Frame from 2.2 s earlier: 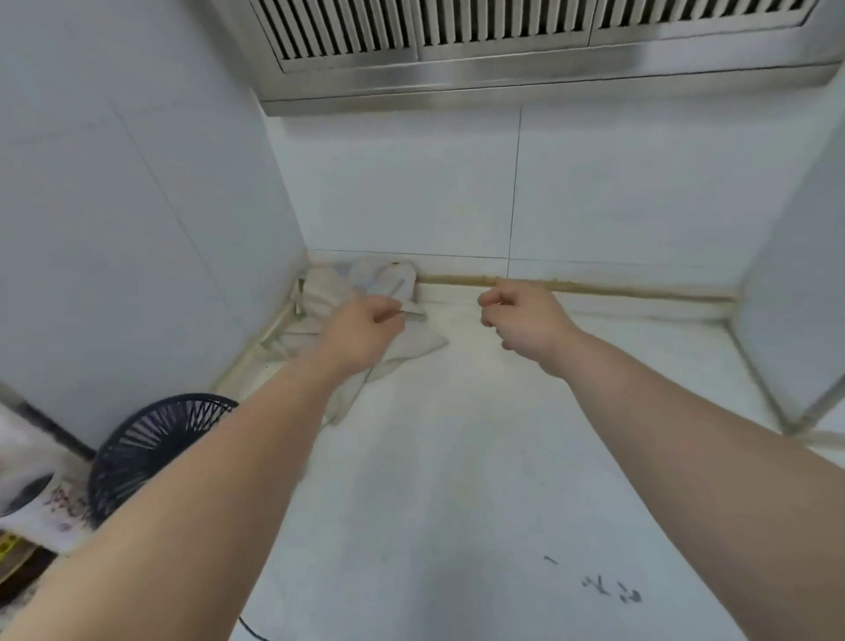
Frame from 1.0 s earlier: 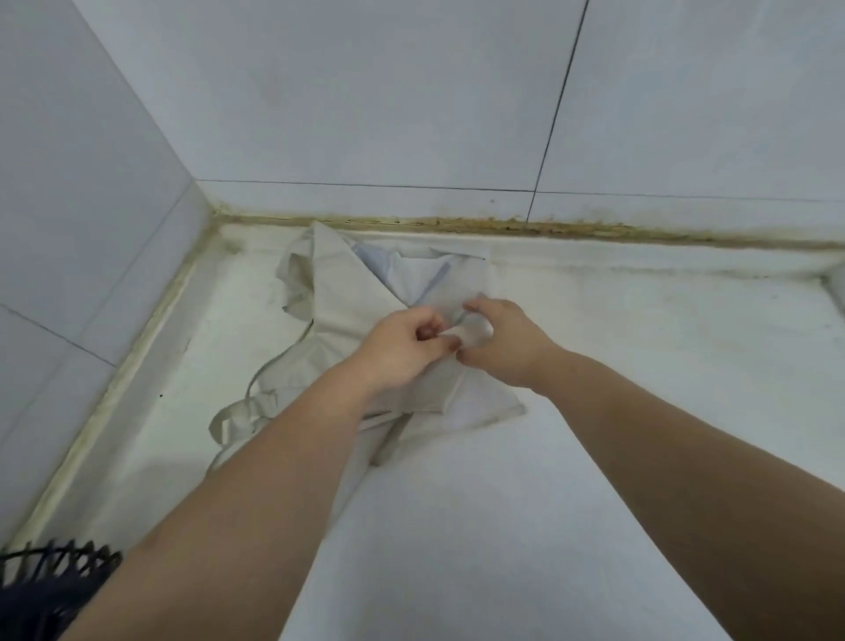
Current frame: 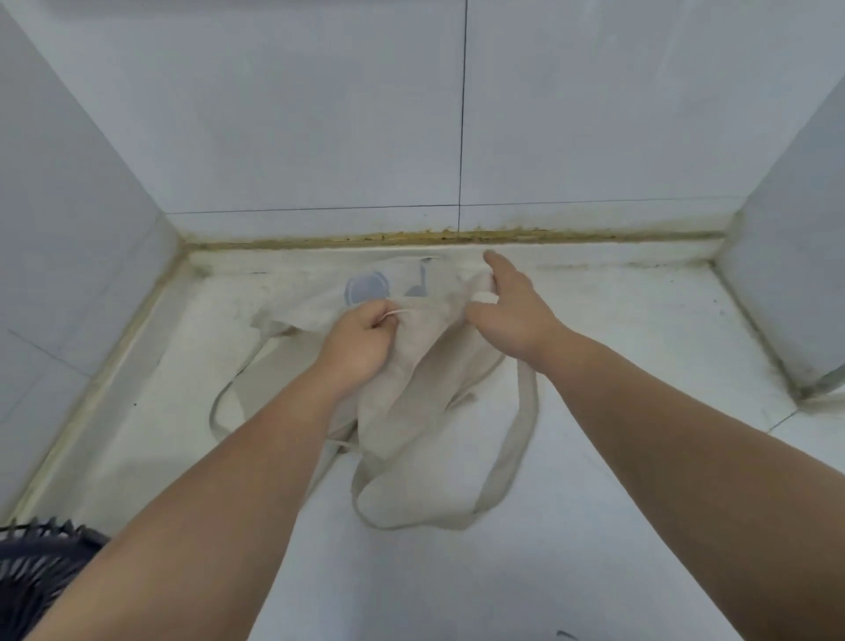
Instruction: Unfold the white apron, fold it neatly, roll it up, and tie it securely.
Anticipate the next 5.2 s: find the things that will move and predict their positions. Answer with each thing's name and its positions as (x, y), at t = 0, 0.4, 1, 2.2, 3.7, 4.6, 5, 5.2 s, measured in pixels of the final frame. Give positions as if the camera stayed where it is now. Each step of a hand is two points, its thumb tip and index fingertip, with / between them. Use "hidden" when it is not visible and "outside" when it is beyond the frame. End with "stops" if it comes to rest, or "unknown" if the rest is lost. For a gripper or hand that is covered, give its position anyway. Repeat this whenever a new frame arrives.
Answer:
white apron with utensil print: (396, 370) (420, 420) (602, 634) hidden hidden outside (597, 457) (574, 473)
left hand: (391, 314)/(410, 319) (433, 300)/(415, 264) (557, 499)/(559, 507) outside outside (621, 322)/(661, 323) (502, 217)/(494, 211) (492, 310)/(471, 290)
right hand: (458, 304)/(474, 245) (458, 290)/(485, 313) (669, 524)/(696, 560) outside outside outside (640, 205)/(681, 159) (612, 300)/(636, 272)

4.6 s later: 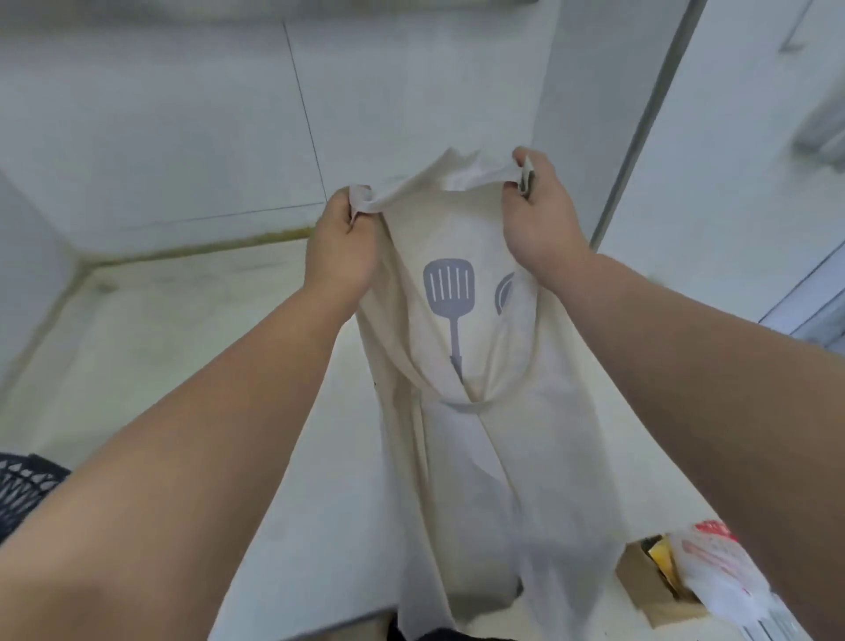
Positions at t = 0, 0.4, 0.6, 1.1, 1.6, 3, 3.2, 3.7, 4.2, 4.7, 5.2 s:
white apron with utensil print: (475, 403) (417, 332) (421, 362) (411, 332) (413, 358) (410, 401) (416, 402) (441, 392) (435, 413) (432, 417) (427, 406)
left hand: (368, 205)/(384, 201) (339, 189)/(336, 188) (354, 261)/(341, 255) (329, 203)/(338, 202) (374, 324)/(358, 313) (320, 383)/(317, 380) (315, 384)/(318, 377) (388, 429)/(358, 412) (325, 455)/(321, 433) (338, 480)/(325, 475) (319, 466)/(330, 433)
right hand: (517, 182)/(514, 147) (419, 170)/(441, 143) (432, 241)/(449, 225) (408, 169)/(412, 180) (392, 305)/(399, 300) (368, 390)/(385, 350) (389, 394)/(405, 355) (418, 397)/(426, 389) (425, 443)/(451, 415) (391, 473)/(435, 438) (418, 441)/(427, 416)

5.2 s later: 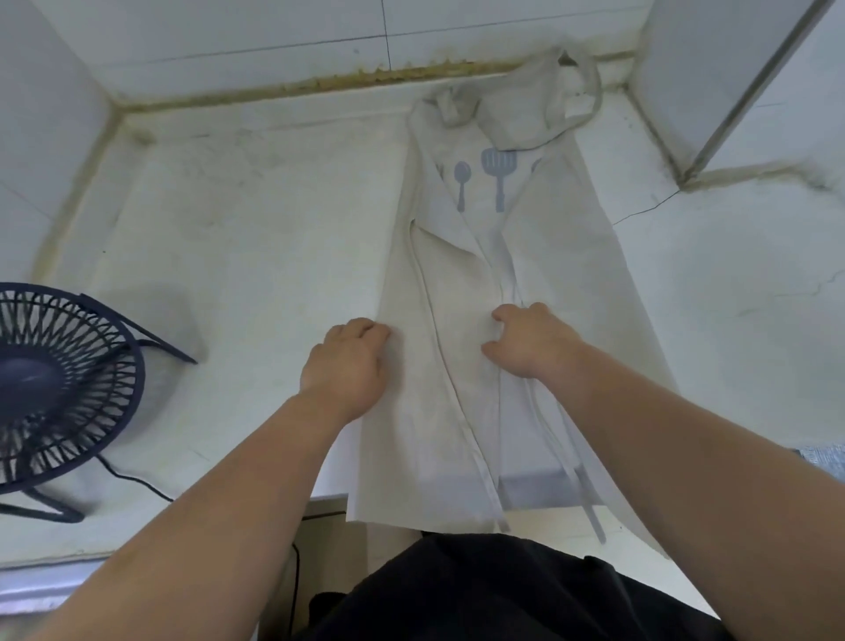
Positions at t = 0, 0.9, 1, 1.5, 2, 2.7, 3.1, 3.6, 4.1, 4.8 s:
white apron with utensil print: (499, 304) (481, 275) (484, 275) (503, 275) (515, 280) (502, 279) (515, 284) (506, 272) (514, 299) (517, 300)
left hand: (376, 354)/(387, 322) (391, 228)/(394, 214) (391, 227)/(402, 212) (446, 227)/(429, 214) (538, 217)/(538, 213) (454, 176)/(452, 158) (515, 236)/(489, 221) (491, 205)/(490, 190) (537, 278)/(500, 263) (556, 347)/(549, 306)
right hand: (485, 341)/(496, 315) (496, 173)/(499, 197) (497, 175)/(509, 189) (552, 129)/(597, 123) (538, 230)/(561, 202) (536, 223)/(563, 209) (589, 226)/(608, 227) (566, 246)/(599, 212) (588, 273)/(625, 253) (613, 356)/(630, 355)

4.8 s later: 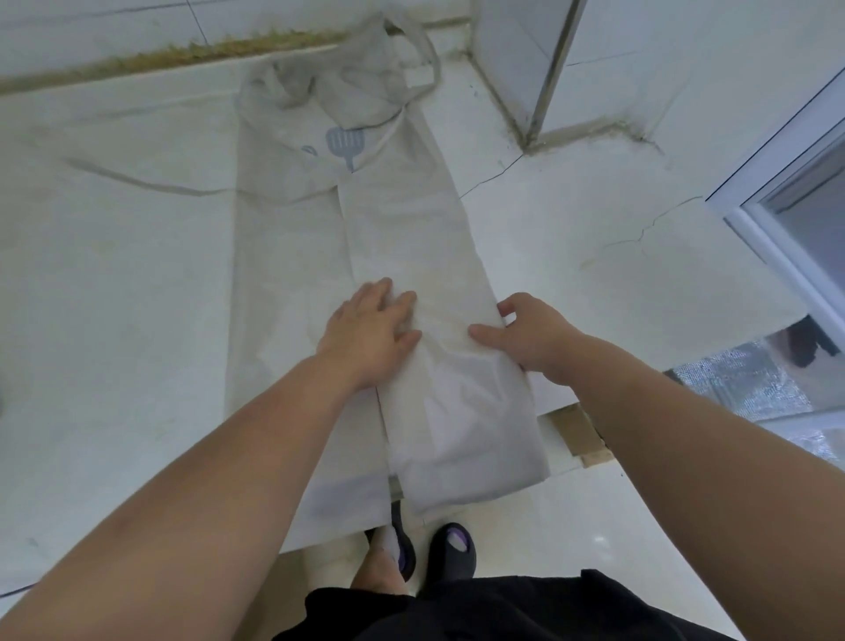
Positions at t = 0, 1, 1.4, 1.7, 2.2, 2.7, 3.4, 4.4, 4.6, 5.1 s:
white apron with utensil print: (370, 284) (369, 295) (369, 275) (374, 262) (371, 257) (370, 251) (372, 254) (363, 280) stops
left hand: (417, 326)/(410, 285) (370, 320)/(360, 288) (357, 219)/(344, 205) (358, 194)/(356, 178) (367, 187)/(354, 173) (350, 174)/(350, 172) (330, 173)/(326, 168) (368, 304)/(334, 299) (376, 329)/(341, 325) (369, 325)/(347, 334)
right hand: (466, 326)/(485, 322) (451, 314)/(454, 282) (422, 179)/(444, 162) (430, 157)/(449, 154) (428, 159)/(427, 149) (412, 131)/(416, 116) (470, 170)/(510, 143) (374, 297)/(408, 290) (365, 312)/(399, 302) (368, 309)/(384, 307)

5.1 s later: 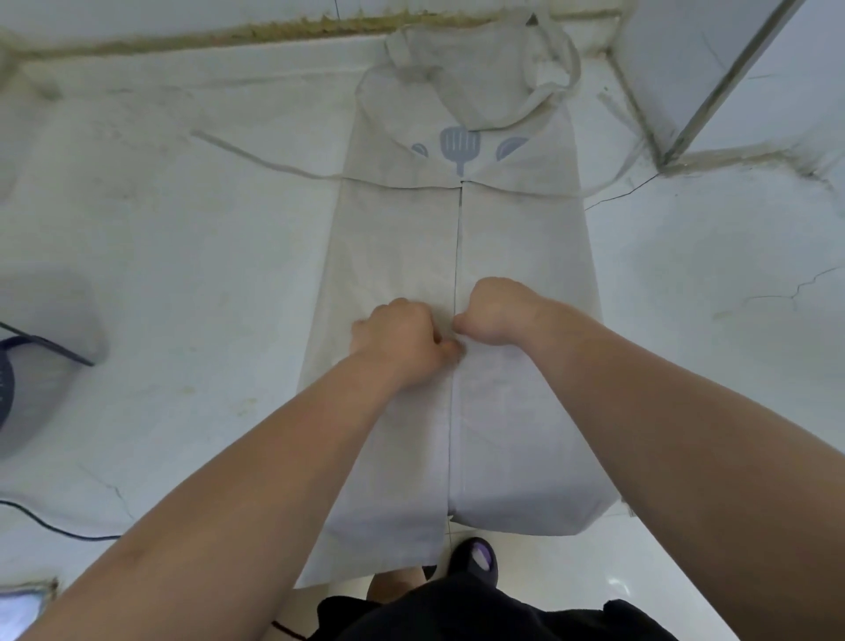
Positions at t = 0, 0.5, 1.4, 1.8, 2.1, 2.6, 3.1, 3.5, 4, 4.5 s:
white apron with utensil print: (457, 291) (455, 288) (451, 285) (451, 288) (442, 276) (437, 253) (440, 270) (445, 295) stops
left hand: (458, 339)/(431, 343) (447, 330)/(437, 345) (439, 317)/(427, 331) (429, 356)/(427, 308) (427, 326)/(415, 279) (414, 309)/(401, 272) (430, 387)/(406, 344) (462, 514)/(425, 472) (454, 501)/(436, 481) (450, 527)/(445, 467)
right hand: (458, 321)/(479, 323) (463, 311)/(477, 330) (455, 312)/(477, 322) (459, 339)/(472, 295) (451, 315)/(468, 268) (459, 310)/(465, 282) (496, 387)/(499, 360) (484, 485)/(475, 440) (476, 472)/(485, 469) (484, 489)/(466, 441)

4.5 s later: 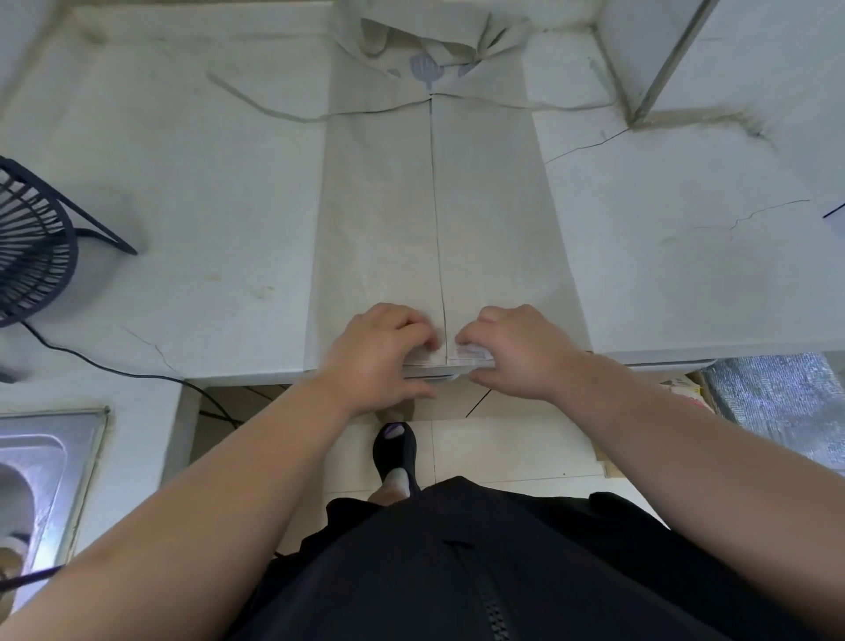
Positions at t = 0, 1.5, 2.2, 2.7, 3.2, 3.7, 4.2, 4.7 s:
white apron with utensil print: (436, 198) (430, 160) (437, 161) (442, 169) (437, 167) (432, 162) (432, 167) (433, 156)
left hand: (432, 392)/(430, 347) (410, 285)/(394, 287) (458, 301)/(434, 305) (459, 304)/(439, 303) (413, 299)/(407, 279) (338, 284)/(330, 287) (309, 296)/(320, 269) (396, 326)/(380, 288)
right hand: (462, 364)/(449, 331) (503, 286)/(511, 286) (544, 293)/(540, 279) (543, 285)/(532, 271) (434, 301)/(460, 293) (436, 301)/(465, 296) (434, 298)/(459, 292) (474, 296)/(491, 314)

